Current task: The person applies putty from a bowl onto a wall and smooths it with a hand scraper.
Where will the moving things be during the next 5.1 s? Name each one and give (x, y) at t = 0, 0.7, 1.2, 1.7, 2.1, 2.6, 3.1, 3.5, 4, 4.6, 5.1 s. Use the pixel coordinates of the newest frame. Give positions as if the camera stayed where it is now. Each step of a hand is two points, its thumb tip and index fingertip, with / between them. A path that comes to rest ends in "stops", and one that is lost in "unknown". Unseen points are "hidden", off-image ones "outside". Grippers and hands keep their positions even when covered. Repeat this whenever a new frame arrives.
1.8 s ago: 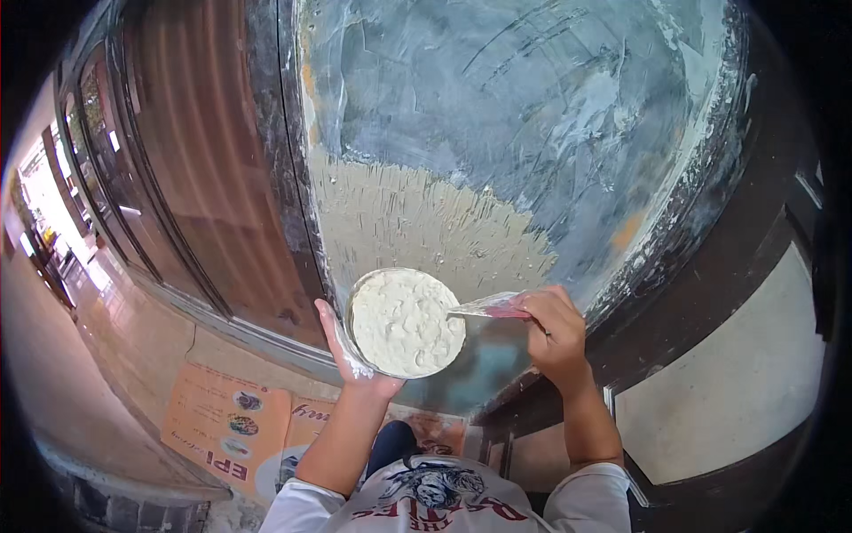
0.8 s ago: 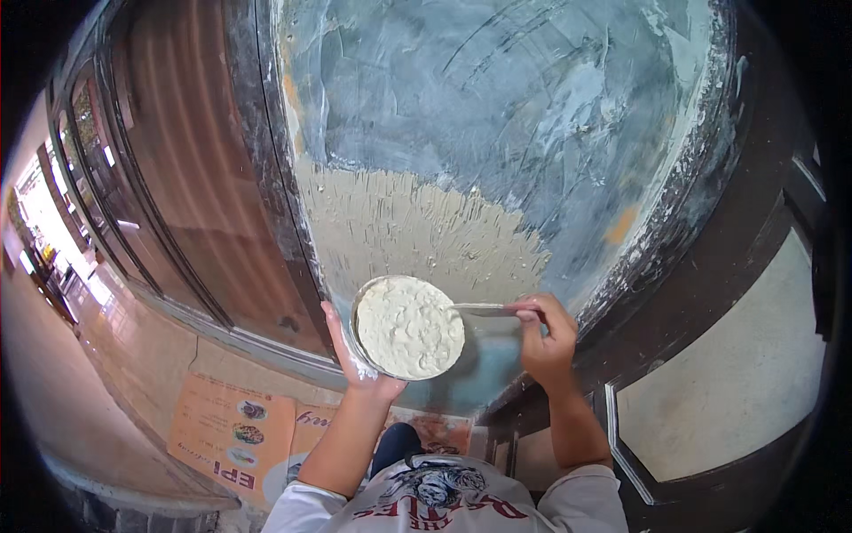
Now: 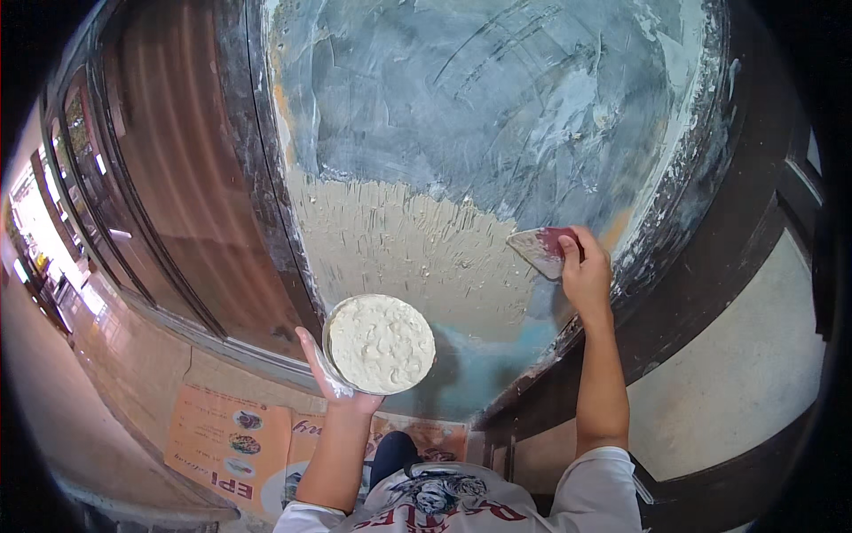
red hand scraper: (545, 249) (543, 250) (553, 236) (560, 237) (561, 242) (544, 256) (554, 244) (548, 246) (575, 225) (551, 253) (519, 309)
left hand: (294, 331)/(360, 301) (284, 336)/(341, 306) (283, 334)/(342, 305) unknown
right hand: (566, 234)/(568, 231) (565, 234)/(567, 230) (575, 221)/(575, 217) (583, 222)/(581, 220) (585, 226)/(586, 224) (567, 241)/(569, 235) (569, 233)/(571, 230) (567, 236)/(569, 233) (599, 214)/(598, 211) (577, 234)/(578, 231) (547, 276)/(539, 270)

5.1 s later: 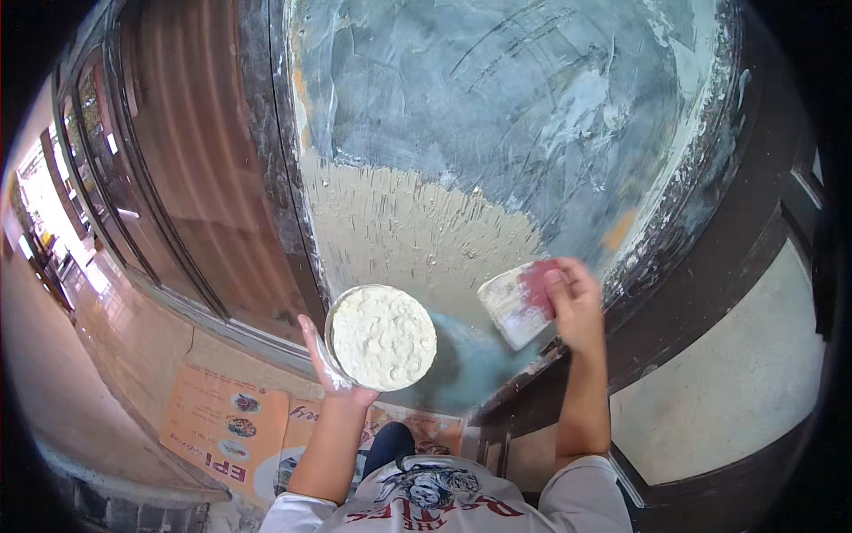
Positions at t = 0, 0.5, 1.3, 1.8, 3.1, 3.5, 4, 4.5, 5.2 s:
round bowl of putty: (381, 337) (374, 341) (362, 348) (361, 342) (347, 330) (333, 326) (308, 330) (298, 320) (305, 319)
red hand scraper: (520, 301) (482, 336) (478, 325) (439, 365) (413, 330) (417, 324) (367, 331) (343, 346) (348, 343)
right hand: (549, 270)/(542, 265) (486, 310)/(476, 313) (500, 335)/(507, 328) (458, 396)/(449, 392) (433, 352)/(438, 348) (442, 326)/(452, 317) (397, 355)/(385, 347) (374, 377)/(351, 368) (381, 371)/(357, 363)

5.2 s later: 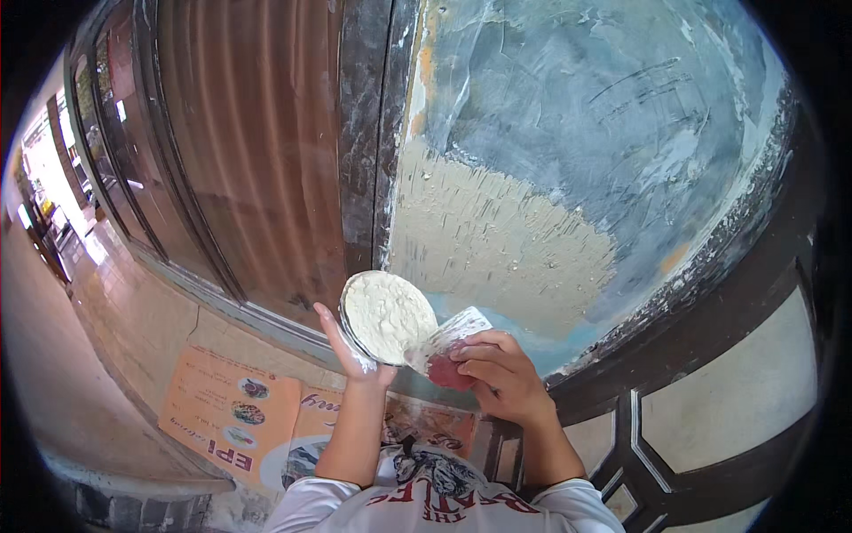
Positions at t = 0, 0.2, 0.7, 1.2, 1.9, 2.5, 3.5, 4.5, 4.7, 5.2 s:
round bowl of putty: (389, 318) (389, 320) (372, 324) (362, 337) (358, 335) (347, 338) (328, 342) (345, 338) (342, 338) (333, 343)
red hand scraper: (450, 348) (457, 342) (471, 266) (444, 123) (440, 125) (447, 113) (393, 314) (414, 335) (422, 285) (462, 138)
left hand: (312, 307)/(372, 277) (313, 307)/(373, 279) (293, 324)/(349, 286) (284, 342)/(338, 301) (282, 342)/(330, 301) (271, 349)/(319, 303) (251, 350)/(298, 307) (264, 342)/(316, 302) (263, 345)/(312, 303) (255, 355)/(299, 308)
right hand: (479, 376)/(466, 370) (483, 370)/(479, 357) (510, 265)/(508, 251) (457, 98)/(464, 96) (453, 103)/(458, 99) (464, 90)/(467, 87) (417, 347)/(406, 353) (452, 337)/(442, 340) (460, 275)/(454, 271) (478, 116)/(476, 107)

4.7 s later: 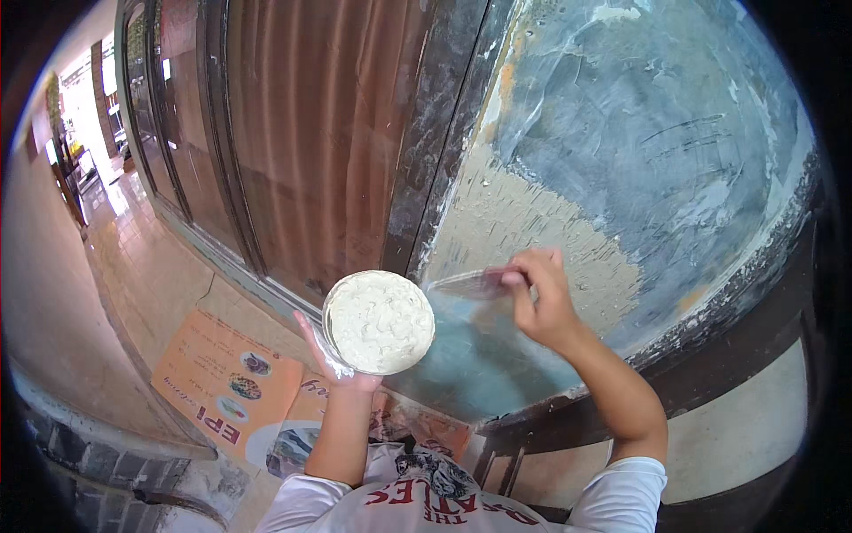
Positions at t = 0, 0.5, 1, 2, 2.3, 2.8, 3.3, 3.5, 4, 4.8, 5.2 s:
red hand scraper: (473, 282) (525, 154) (528, 155) (524, 150) (508, 164) (523, 146) (538, 142) (500, 203) (497, 291) (463, 312) (460, 312)
right hand: (509, 279)/(505, 274) (542, 137)/(541, 128) (547, 137)/(546, 129) (543, 136)/(542, 133) (529, 150)/(526, 146) (545, 130)/(544, 125) (560, 127)/(561, 122) (516, 181)/(513, 175) (499, 266)/(501, 264) (469, 345)/(457, 342) (473, 338)/(468, 337)

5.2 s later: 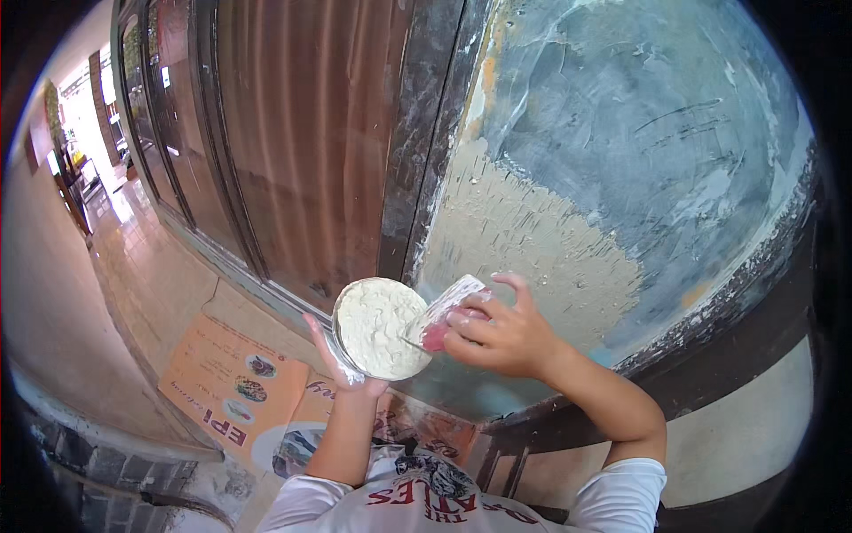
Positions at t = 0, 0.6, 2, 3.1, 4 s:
red hand scraper: (446, 314) (463, 293) (526, 146) (531, 139) (516, 164)
right hand: (460, 342)/(454, 341) (491, 313)/(476, 301) (549, 136)/(549, 123) (559, 125)/(553, 116) (540, 149)/(538, 142)

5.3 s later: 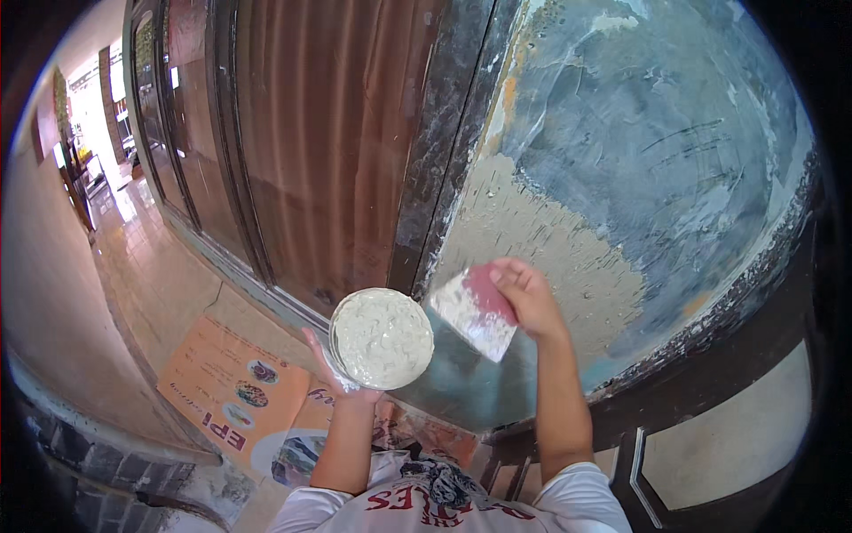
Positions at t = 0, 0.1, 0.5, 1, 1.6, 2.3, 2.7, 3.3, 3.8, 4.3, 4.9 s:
round bowl of putty: (381, 338) (385, 339) (401, 344) (417, 319) (468, 324) (506, 331) (507, 336) (460, 340) (460, 343) (459, 347) (470, 349)
red hand scraper: (477, 308) (470, 337) (478, 357) (523, 346) (546, 359) (565, 365) (572, 367) (636, 342) (636, 324) (648, 321) (656, 310)
left hand: (301, 334)/(358, 301) (307, 332)/(364, 302) (320, 331)/(381, 306) (339, 292)/(403, 277) (395, 290)/(464, 280) (445, 296)/(505, 290) (448, 302)/(504, 297) (394, 318)/(447, 302) (395, 320)/(448, 303) (393, 327)/(445, 308) (405, 327)/(459, 309)
right hand: (493, 273)/(486, 269) (478, 304)/(472, 301) (490, 336)/(484, 330) (549, 358)/(552, 345) (555, 400)/(543, 381) (573, 402)/(566, 388) (586, 383)/(587, 379) (650, 340)/(647, 338) (652, 319)/(650, 319) (662, 317)/(663, 316) (668, 310)/(671, 308)

